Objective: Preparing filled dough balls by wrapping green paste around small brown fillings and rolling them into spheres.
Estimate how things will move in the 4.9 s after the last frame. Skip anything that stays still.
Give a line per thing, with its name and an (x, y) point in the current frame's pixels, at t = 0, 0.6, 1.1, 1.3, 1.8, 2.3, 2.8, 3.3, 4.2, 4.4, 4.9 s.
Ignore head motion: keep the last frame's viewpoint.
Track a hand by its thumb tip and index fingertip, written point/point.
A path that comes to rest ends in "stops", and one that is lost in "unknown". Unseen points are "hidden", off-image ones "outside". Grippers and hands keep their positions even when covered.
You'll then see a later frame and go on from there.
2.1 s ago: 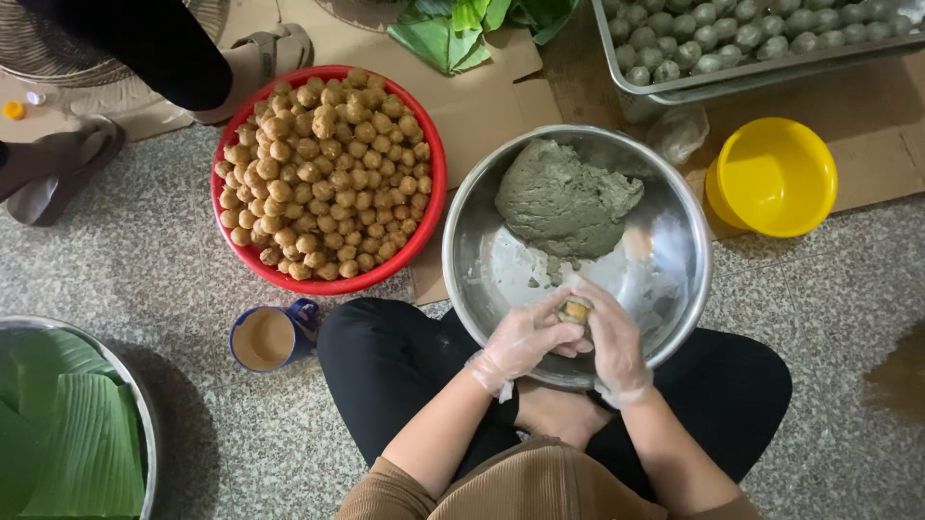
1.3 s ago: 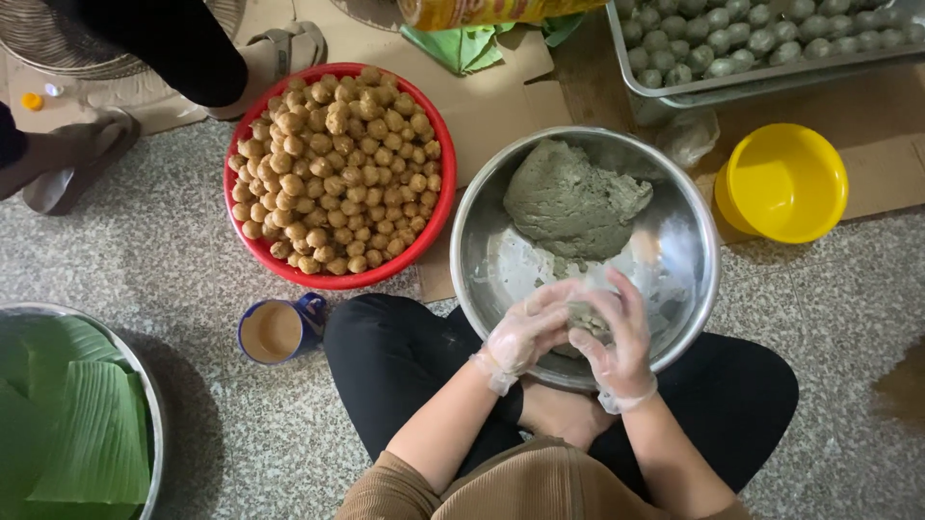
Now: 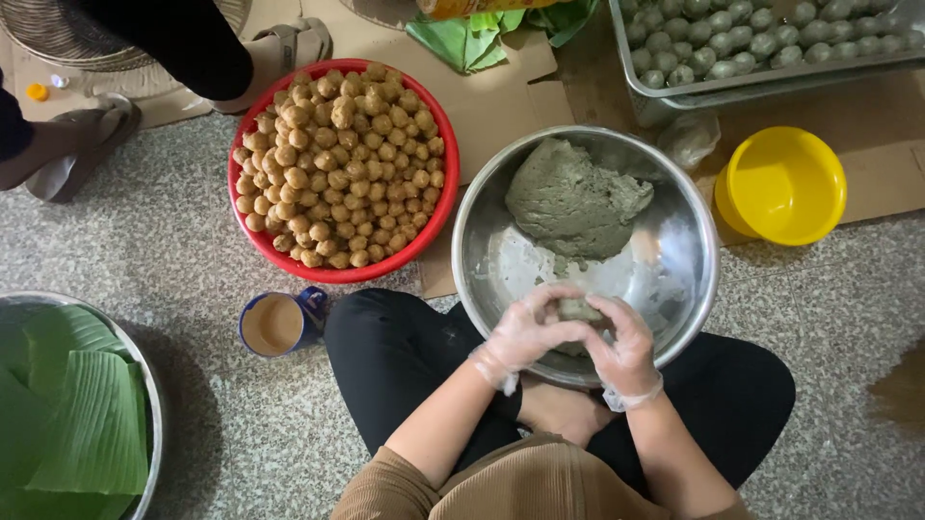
green filled dough ball: (577, 311) (567, 321) (570, 311) (560, 311) (568, 305) (565, 310) (562, 311) (567, 308) (547, 300) hidden hidden
left hand: (588, 331)/(581, 299) (571, 305)/(568, 298) (584, 317)/(573, 296) (572, 299)/(575, 289) (551, 279)/(578, 294) (565, 297)/(568, 295) (557, 295)/(562, 303) (555, 293)/(566, 293) (542, 279)/(566, 287) (564, 297)/(571, 298) (508, 266)/(532, 257)
right hand: (567, 324)/(585, 301) (565, 326)/(581, 308) (587, 303)/(592, 310) (617, 290)/(605, 304) (549, 320)/(563, 287) (565, 304)/(567, 294) (557, 319)/(563, 293) (559, 322)/(579, 293) (567, 310)/(574, 292) (560, 294)/(570, 251) (486, 305)/(501, 268)

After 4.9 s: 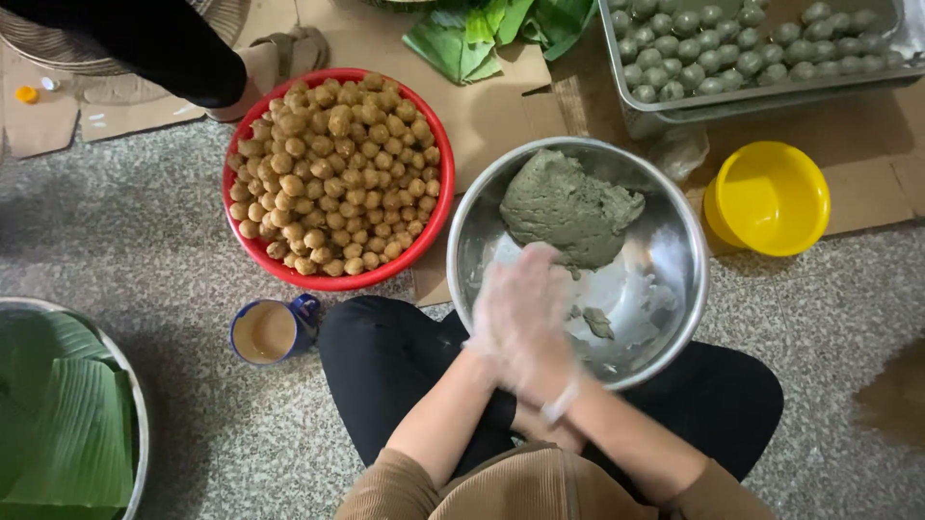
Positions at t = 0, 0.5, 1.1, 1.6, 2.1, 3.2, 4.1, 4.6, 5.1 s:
green filled dough ball: hidden hidden (576, 310) (500, 236) (496, 238) hidden (496, 286) (524, 290) (549, 301)
left hand: (510, 269)/(533, 260) (536, 284)/(575, 271) (504, 275)/(515, 276) (516, 289)/(521, 274) (524, 254)/(509, 235) (557, 313)/(572, 294) (488, 261)/(506, 267) (512, 276)/(519, 270) (541, 291)/(545, 277)
right hand: (488, 307)/(504, 270) (508, 307)/(532, 246) (599, 270)/(574, 300) (526, 279)/(535, 283) (542, 304)/(548, 297) (552, 303)/(560, 249) (586, 315)/(580, 306) (580, 310)/(582, 301) (559, 310)/(561, 293)

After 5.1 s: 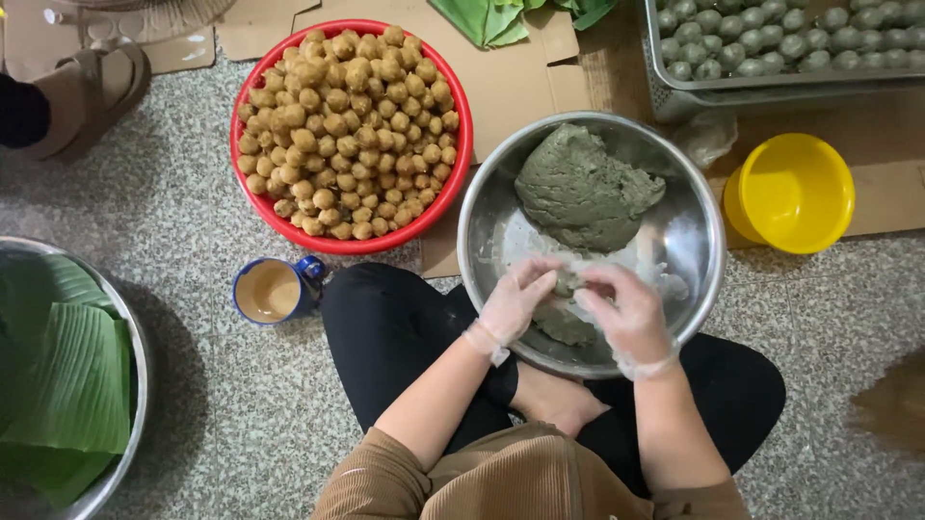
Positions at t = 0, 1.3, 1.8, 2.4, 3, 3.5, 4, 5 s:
green filled dough ball: (567, 283) hidden hidden hidden (605, 292) (625, 274) (615, 296) (565, 299)
left hand: (558, 273)/(562, 258) (511, 284)/(518, 271) (514, 305)/(574, 258) (552, 274)/(575, 251) (520, 253)/(536, 247) (518, 255)/(533, 254) (554, 285)/(571, 293) (553, 280)/(555, 306)
right hand: (576, 293)/(580, 276) (517, 288)/(552, 221) (496, 313)/(528, 243) (494, 334)/(518, 258) (615, 260)/(606, 276) (649, 256)/(626, 246) (654, 274)/(589, 286) (562, 305)/(572, 286)

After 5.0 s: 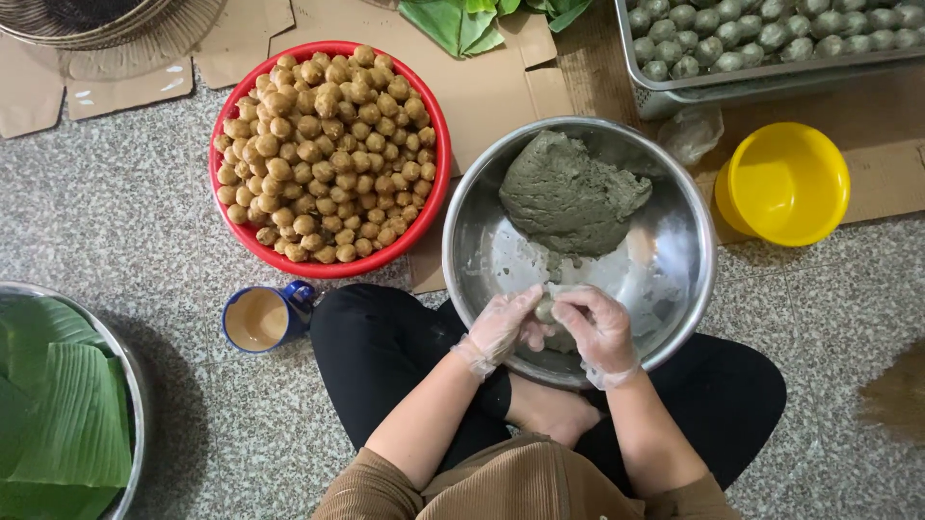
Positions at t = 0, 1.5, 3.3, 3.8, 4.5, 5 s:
small green dough lump: (558, 341) (558, 341) (558, 341) (555, 329) (542, 319) (545, 322)
left hand: (534, 288)/(540, 314) (563, 311)/(557, 291) (489, 245)/(506, 248) (520, 268)/(533, 281) (553, 283)/(557, 300) (544, 290)/(551, 283)
right hand: (544, 313)/(553, 294) (577, 285)/(576, 288) (595, 287)/(616, 270) (560, 352)/(586, 331) (530, 332)/(548, 299) (527, 329)/(543, 309)

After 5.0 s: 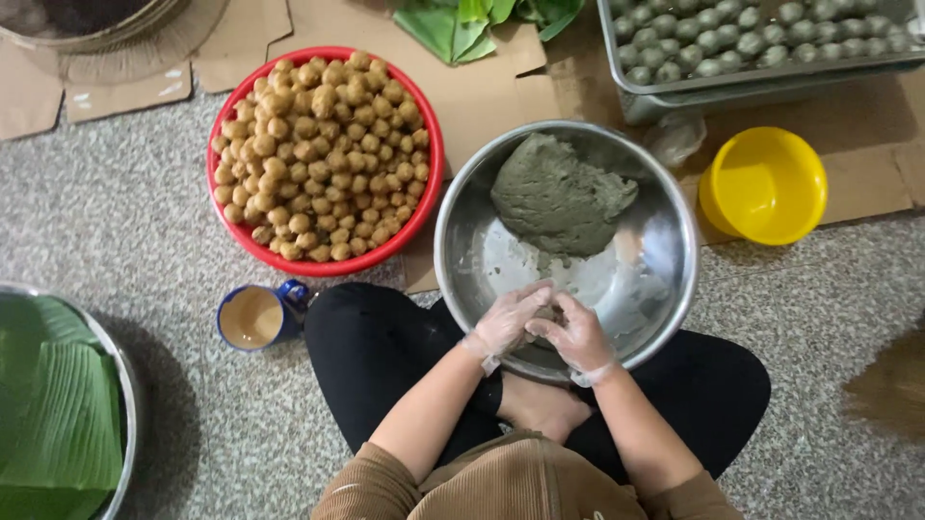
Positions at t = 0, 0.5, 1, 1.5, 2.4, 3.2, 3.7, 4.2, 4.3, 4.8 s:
green dough wrapper piece: hidden hidden (547, 288) (549, 299) (554, 319) (553, 288) (552, 274) (530, 282) (531, 280) (524, 272)
left hand: (542, 289)/(549, 283) (544, 303)/(554, 295) (532, 281)/(534, 254) (532, 299)/(557, 286) (560, 332)/(559, 317) (530, 271)/(535, 240) (538, 285)/(535, 278) (555, 277)/(546, 271) (557, 275)/(541, 268) (517, 272)/(526, 270)
right hand: (526, 328)/(541, 309) (522, 332)/(535, 294) (541, 300)/(551, 269) (503, 297)/(531, 237) (537, 269)/(576, 223) (537, 254)/(533, 257) (358, 284)/(355, 251) (352, 268)/(362, 260) (357, 263)/(359, 244) (544, 275)/(554, 257)

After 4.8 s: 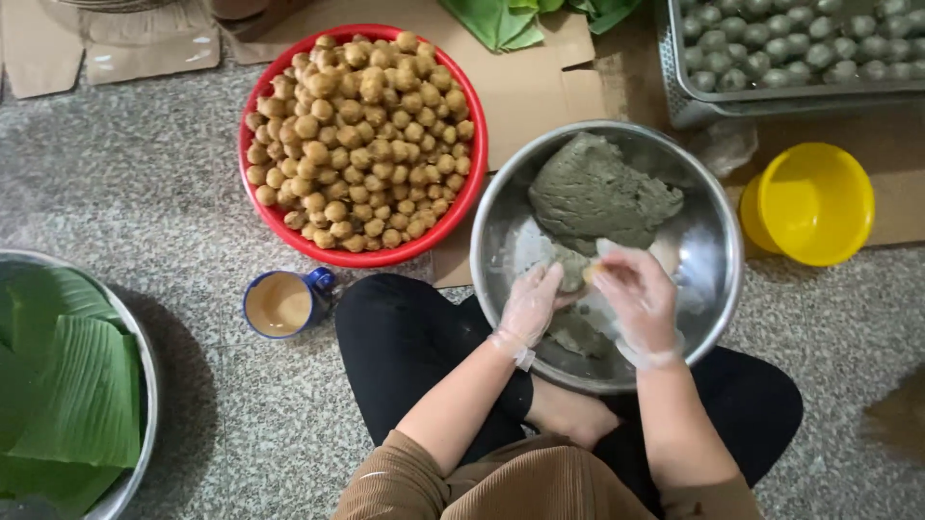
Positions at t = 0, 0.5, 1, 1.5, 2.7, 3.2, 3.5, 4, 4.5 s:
green dough wrapper piece: (568, 273) (579, 302) (601, 311) (581, 306) hidden (608, 313) (599, 315) (594, 306) (584, 303)
small brown filling ball: (591, 272) (584, 296) (602, 307) (583, 301) hidden hidden hidden hidden hidden
left hand: (562, 273)/(569, 271) (575, 288)/(584, 290) (599, 310)/(601, 276) (581, 322)/(584, 285) (595, 314)/(601, 299) (585, 302)/(592, 292) (583, 300)/(589, 294) (603, 315)/(603, 290) (589, 300)/(595, 287)
right hand: (592, 278)/(604, 260) (592, 302)/(600, 296) (594, 313)/(594, 287) (585, 308)/(582, 286) (597, 311)/(600, 268) (591, 323)/(603, 299) (580, 328)/(597, 307) (598, 313)/(616, 298) (609, 300)/(621, 291)

